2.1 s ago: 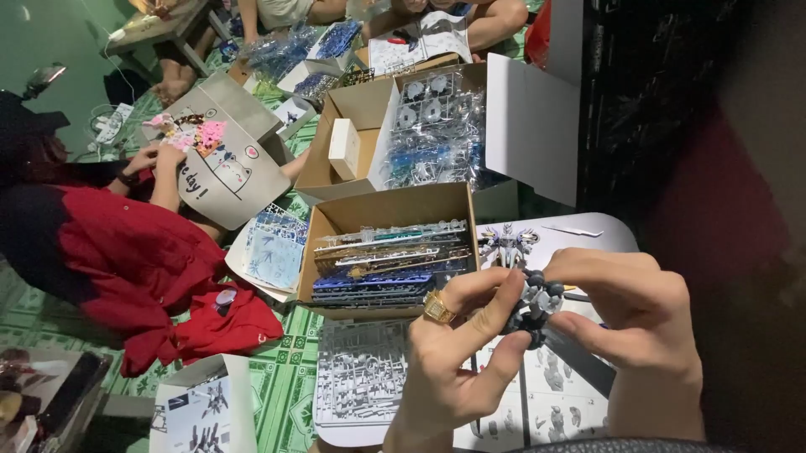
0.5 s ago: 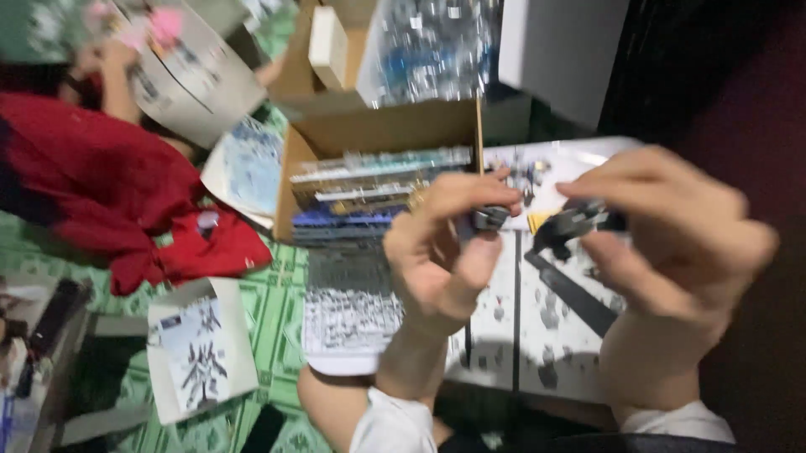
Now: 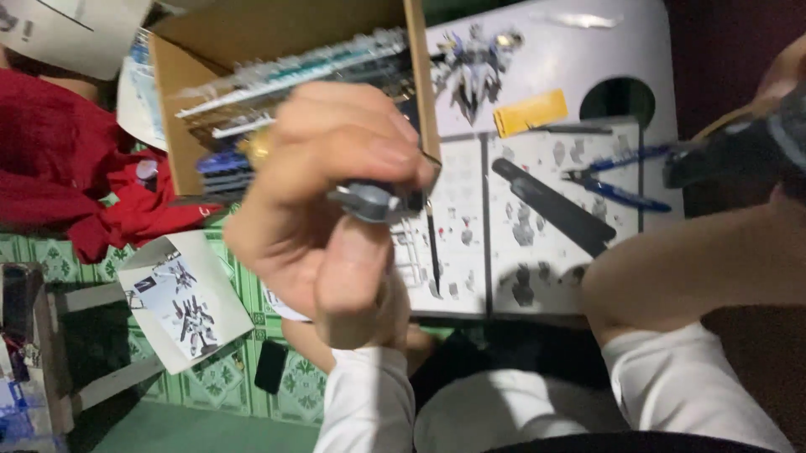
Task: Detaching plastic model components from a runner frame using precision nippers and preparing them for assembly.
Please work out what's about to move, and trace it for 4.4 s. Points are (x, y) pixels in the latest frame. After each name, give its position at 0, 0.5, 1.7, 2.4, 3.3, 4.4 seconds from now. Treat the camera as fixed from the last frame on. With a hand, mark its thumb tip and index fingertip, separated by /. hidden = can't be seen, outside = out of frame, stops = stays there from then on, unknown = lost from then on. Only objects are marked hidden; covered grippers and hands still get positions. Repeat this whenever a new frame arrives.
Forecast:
larger dark grey model limb: (660, 114) (782, 99) (596, 222) (616, 181) (469, 221) (465, 224)
smaller dark grey model limb: (375, 200) (450, 200) (502, 263) (468, 228) (438, 238) (442, 244)
dark sanding stick: (552, 198) (552, 198) (532, 165) (531, 139) (532, 146) (532, 146)
dark sanding stick: (563, 219) (563, 219) (542, 188) (542, 158) (545, 166) (545, 166)
left hand: (382, 199)/(403, 173) (468, 221)/(491, 198) (507, 235)/(515, 229) (491, 205)/(486, 206) (460, 231)/(441, 202) (439, 421)/(443, 382)

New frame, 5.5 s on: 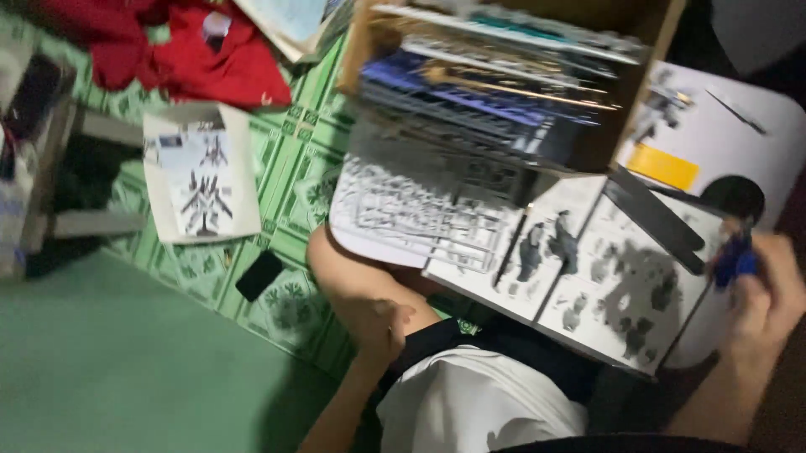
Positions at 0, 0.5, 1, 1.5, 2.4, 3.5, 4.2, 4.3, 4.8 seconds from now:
blue-handled nippers: (735, 255) (500, 244) (560, 260) (726, 308) (693, 335) (611, 344) (595, 339) (594, 339) (590, 334)
light grey runner frame: (426, 226) (426, 226) (471, 222) (581, 259) (584, 226) (608, 249) (623, 261) (623, 258) (617, 252)
left hand: (396, 307)/(407, 312) (366, 217)/(355, 203) (359, 269)/(360, 247) (462, 288)/(463, 264) (580, 320)/(590, 311) (573, 315)/(564, 319) (577, 322)/(574, 325) (575, 321)/(572, 327) (574, 318)/(571, 318)
right hand: (744, 273)/(730, 237) (463, 248)/(468, 239) (522, 266)/(532, 247) (676, 307)/(688, 286) (646, 326)/(665, 317) (598, 337)/(600, 310) (580, 347)/(606, 344) (579, 347)/(607, 343) (576, 340)/(594, 326)

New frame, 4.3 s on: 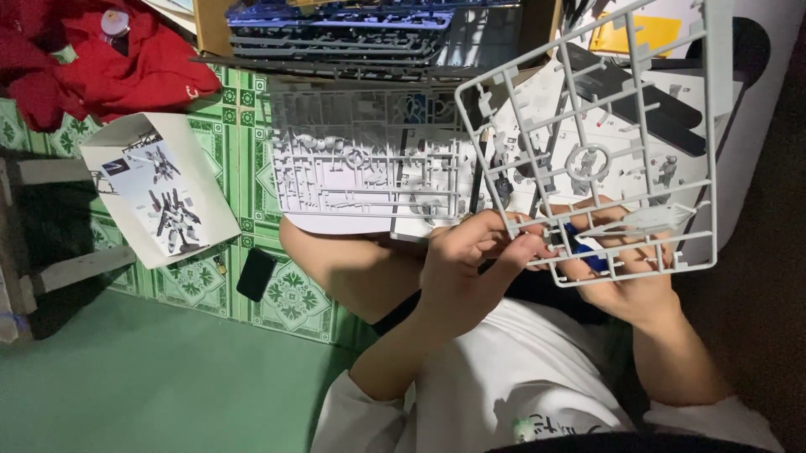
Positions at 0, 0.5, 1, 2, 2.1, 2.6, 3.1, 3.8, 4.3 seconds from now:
blue-handled nippers: (583, 249) (578, 245) (617, 252) (621, 242) (622, 244) (623, 249) (689, 225) (744, 186) (676, 239)
light grey runner frame: (594, 148) (586, 144) (601, 150) (615, 143) (619, 144) (628, 147) (617, 131) (630, 112) (706, 144)
left hand: (530, 240)/(535, 246) (533, 236)/(535, 237) (558, 228)/(560, 225) (578, 229)/(576, 223) (580, 232)/(579, 226) (587, 233)/(585, 228) (588, 216)/(588, 209) (590, 185)/(581, 173) (569, 172)/(578, 166)
right hand: (565, 264)/(595, 251) (560, 256)/(578, 236) (588, 255)/(598, 250) (597, 244)/(604, 223) (597, 247)/(604, 220) (596, 249)/(606, 226) (656, 225)/(655, 201) (697, 185)/(692, 178) (618, 248)/(638, 218)

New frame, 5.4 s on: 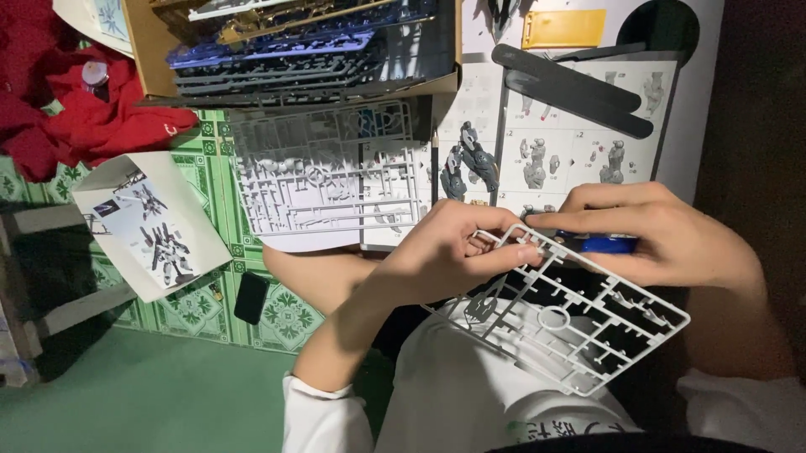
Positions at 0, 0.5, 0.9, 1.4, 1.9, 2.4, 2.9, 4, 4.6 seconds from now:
blue-handled nippers: (594, 243) (596, 222) (618, 189) (616, 210) (590, 233) (585, 238) (581, 230) (615, 223) (633, 206)
light grey runner frame: (557, 315) (568, 286) (538, 207) (548, 216) (546, 279) (542, 288) (546, 290) (554, 234) (458, 245)
left hand: (536, 254)/(526, 267) (547, 224)/(535, 243) (541, 166)/(523, 189) (540, 181)/(542, 182) (546, 237)/(536, 240) (541, 241)/(531, 248) (544, 231)/(536, 239) (532, 145)/(540, 173) (395, 239)/(405, 218)
right hand: (575, 257)/(531, 223) (571, 241)/(545, 207) (588, 209)/(579, 178) (589, 223)/(583, 201) (568, 242)/(536, 214) (563, 249)/(532, 218) (558, 243)/(540, 220) (588, 243)/(577, 230) (602, 221)/(588, 211)

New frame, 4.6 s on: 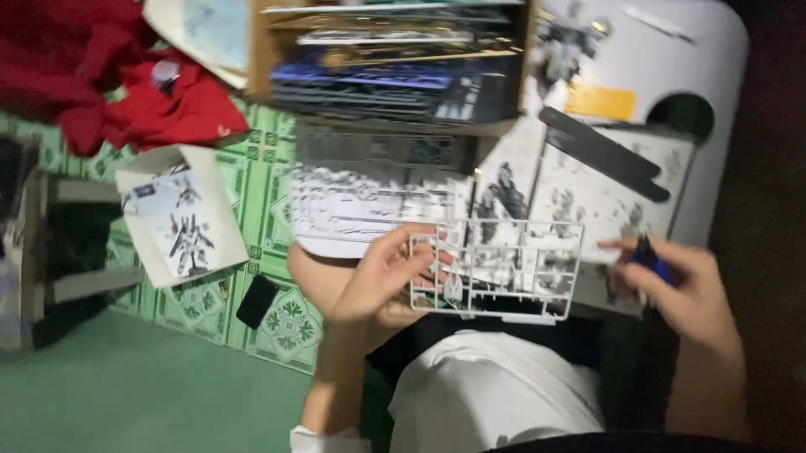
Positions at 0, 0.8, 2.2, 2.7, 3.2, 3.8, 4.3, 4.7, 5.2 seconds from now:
blue-handled nippers: (651, 262) (451, 251) (564, 236) (586, 215) (523, 195) (611, 141) (620, 147) (610, 151) (618, 159)
light grey runner frame: (496, 269) (353, 267) (348, 213) stops
tiny grey plastic part: hidden hidden hidden hidden hidden hidden (570, 102) (571, 115) (584, 130)
left hand: (438, 255)/(447, 240) (357, 294)/(350, 278) (357, 198)/(328, 174) (452, 266)/(461, 262) (460, 258)/(458, 241) (476, 176)/(476, 150) (558, 128)/(545, 88) (559, 146)/(548, 116) (567, 149)/(570, 115)
right hand: (622, 272)/(609, 262) (430, 285)/(424, 257) (572, 250)/(575, 230) (550, 221)/(552, 230) (495, 207)/(497, 217) (571, 143)/(553, 99) (578, 152)/(592, 35) (567, 151)/(577, 48) (576, 155)/(586, 55)

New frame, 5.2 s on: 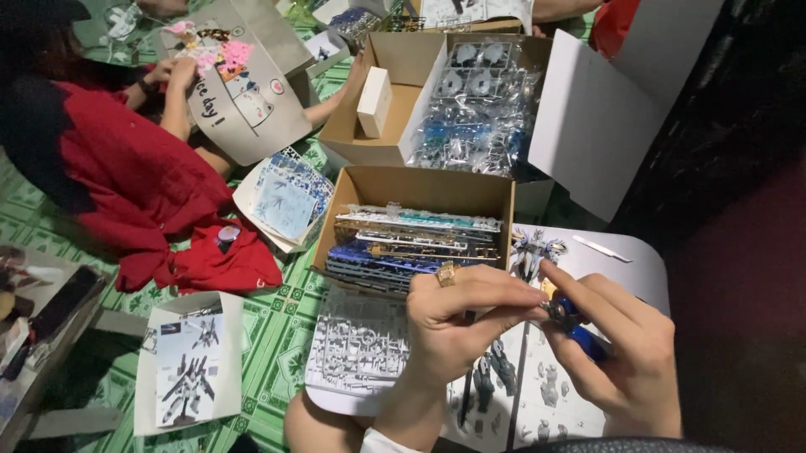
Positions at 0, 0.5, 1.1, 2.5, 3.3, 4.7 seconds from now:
left hand: (539, 314)/(536, 296) (535, 312)/(534, 300) (534, 314)/(532, 298) (526, 294)/(530, 277) (530, 297)/(529, 279) (547, 305)/(550, 297)
right hand: (549, 320)/(545, 265) (552, 319)/(563, 260) (551, 325)/(560, 262) (536, 315)/(532, 265) (536, 314)/(534, 271) (556, 323)/(584, 260)

